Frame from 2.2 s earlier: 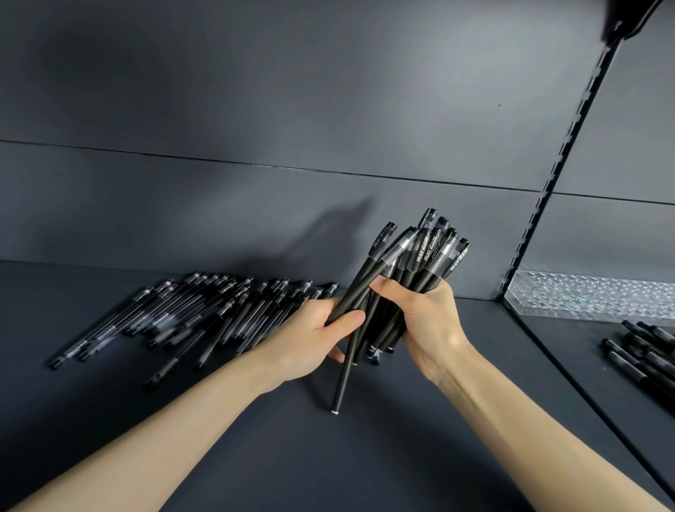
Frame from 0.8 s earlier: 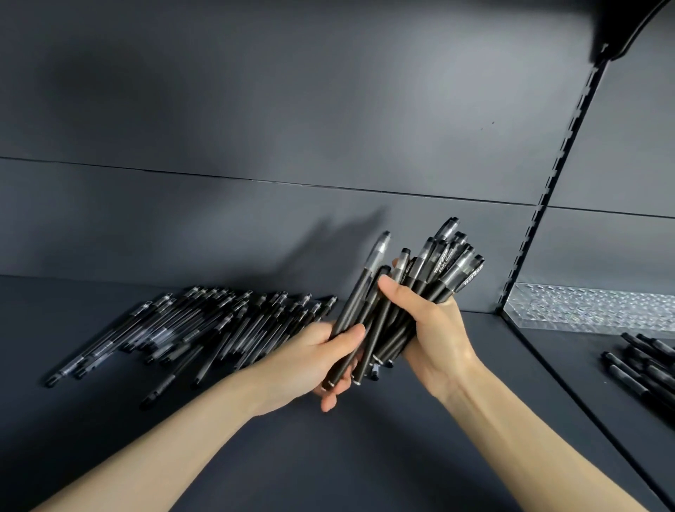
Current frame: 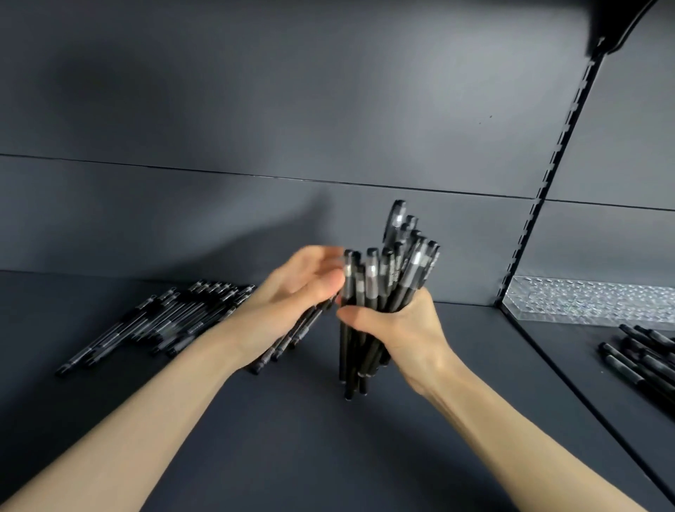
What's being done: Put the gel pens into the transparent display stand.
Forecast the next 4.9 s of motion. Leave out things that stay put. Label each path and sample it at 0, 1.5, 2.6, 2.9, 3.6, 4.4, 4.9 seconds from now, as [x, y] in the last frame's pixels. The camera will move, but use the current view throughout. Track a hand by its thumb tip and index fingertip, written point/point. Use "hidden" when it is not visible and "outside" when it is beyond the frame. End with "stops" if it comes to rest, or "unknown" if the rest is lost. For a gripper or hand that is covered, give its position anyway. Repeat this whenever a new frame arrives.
bunch of black gel pens: [382, 296] [431, 318] [496, 310] outside outside outside outside
left hand: [348, 280]/[353, 255] [366, 273]/[376, 288] [430, 350]/[417, 370] [656, 327]/[582, 303] outside outside outside/[639, 343]
right hand: [340, 315]/[344, 299] [391, 342]/[399, 342] [433, 312]/[443, 308] [593, 398]/[577, 371] outside outside outside

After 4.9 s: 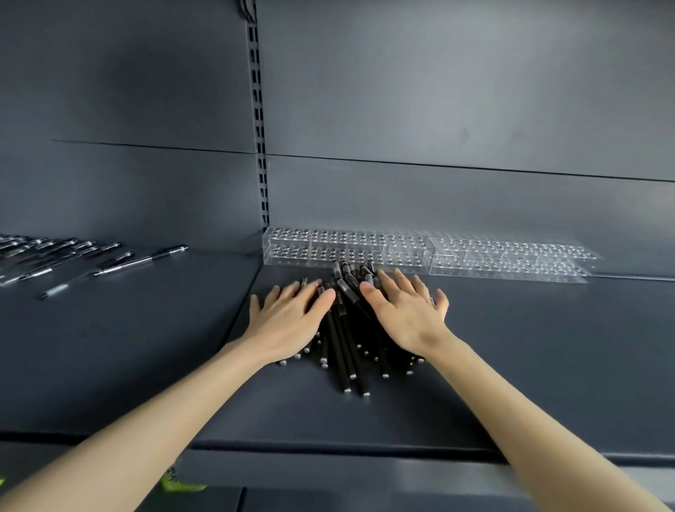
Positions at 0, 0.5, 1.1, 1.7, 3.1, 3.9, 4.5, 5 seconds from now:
left hand: [328, 289]/[320, 275] [335, 290]/[320, 271] [322, 273]/[313, 272] [4, 248]/[5, 266] outside outside outside outside
right hand: [366, 281]/[378, 265] [363, 287]/[381, 268] [371, 275]/[386, 272] [85, 217]/[102, 239] outside/[14, 241] outside/[5, 258] outside outside

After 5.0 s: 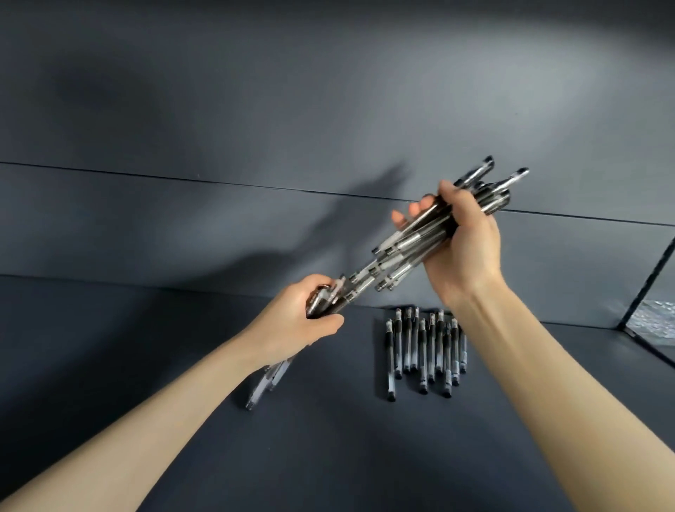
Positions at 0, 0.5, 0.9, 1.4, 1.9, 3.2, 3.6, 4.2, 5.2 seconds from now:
bunch of clear gel pens: [422, 241] [372, 303] [368, 315] [345, 320] [340, 325] outside outside outside outside
left hand: [346, 313]/[347, 290] [332, 268]/[326, 273] [331, 270]/[341, 264] [361, 285]/[361, 254] [379, 312]/[357, 238] outside outside outside outside
right hand: [432, 186]/[435, 196] [346, 291]/[350, 259] [337, 319]/[343, 305] [322, 342]/[318, 308] [316, 343]/[313, 328] outside outside outside outside

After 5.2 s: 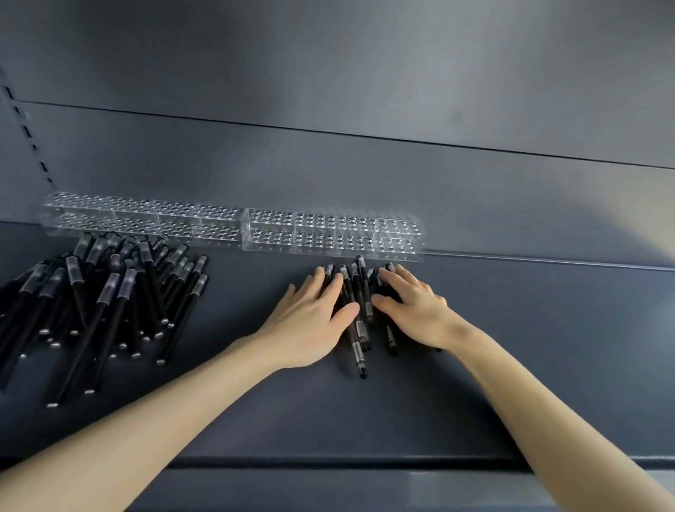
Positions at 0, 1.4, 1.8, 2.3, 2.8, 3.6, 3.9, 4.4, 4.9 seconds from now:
bunch of clear gel pens: [361, 311] [114, 348] hidden hidden hidden hidden hidden hidden hidden
left hand: [353, 301]/[339, 267] outside outside outside outside outside outside outside outside
right hand: [372, 291]/[378, 262] outside outside outside outside outside outside outside outside

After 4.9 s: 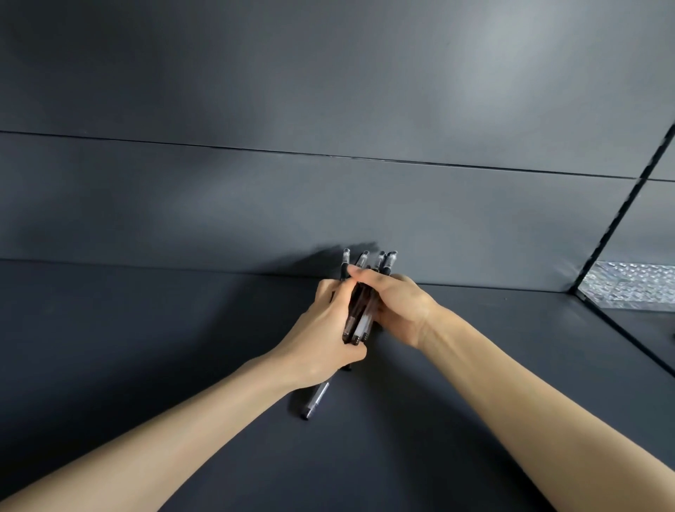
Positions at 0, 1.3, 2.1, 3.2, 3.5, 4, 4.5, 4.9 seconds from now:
bunch of clear gel pens: [359, 306] [450, 244] [370, 286] [345, 299] [342, 302] [334, 298] [487, 339] outside
left hand: [362, 341]/[366, 269] [322, 280]/[320, 292] [341, 259]/[342, 232] [382, 270]/[383, 221] [373, 275]/[376, 244] [359, 266]/[359, 223] [519, 283]/[499, 260] outside
right hand: [345, 266]/[341, 275] [438, 212]/[452, 209] [333, 284]/[337, 259] [312, 320]/[317, 304] [312, 329]/[311, 313] [314, 338]/[319, 340] [441, 358]/[454, 359] outside

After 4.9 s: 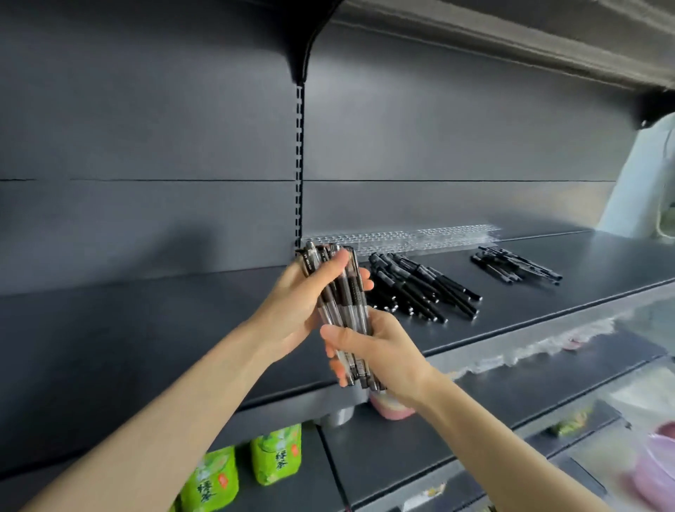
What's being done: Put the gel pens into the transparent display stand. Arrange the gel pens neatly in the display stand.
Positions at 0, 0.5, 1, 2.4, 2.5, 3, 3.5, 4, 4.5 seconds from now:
bunch of clear gel pens: [343, 315] [513, 267] [533, 247] [525, 267] stops
few black gel pens: hidden hidden hidden hidden hidden hidden [378, 286] [370, 300] [366, 302]
left hand: [348, 255]/[354, 261] [518, 230]/[510, 233] [533, 231]/[528, 235] [519, 246]/[497, 242] [517, 242]/[502, 240] [450, 247]/[452, 256] [405, 280]/[360, 274] [384, 289]/[368, 296] [372, 289]/[360, 288]
right hand: [321, 327]/[330, 336] [506, 272]/[507, 273] [532, 249]/[527, 246] [531, 252]/[520, 248] [532, 245]/[523, 247] [471, 245]/[464, 251] [400, 264]/[392, 262] [388, 275]/[378, 261] [389, 277]/[379, 259]

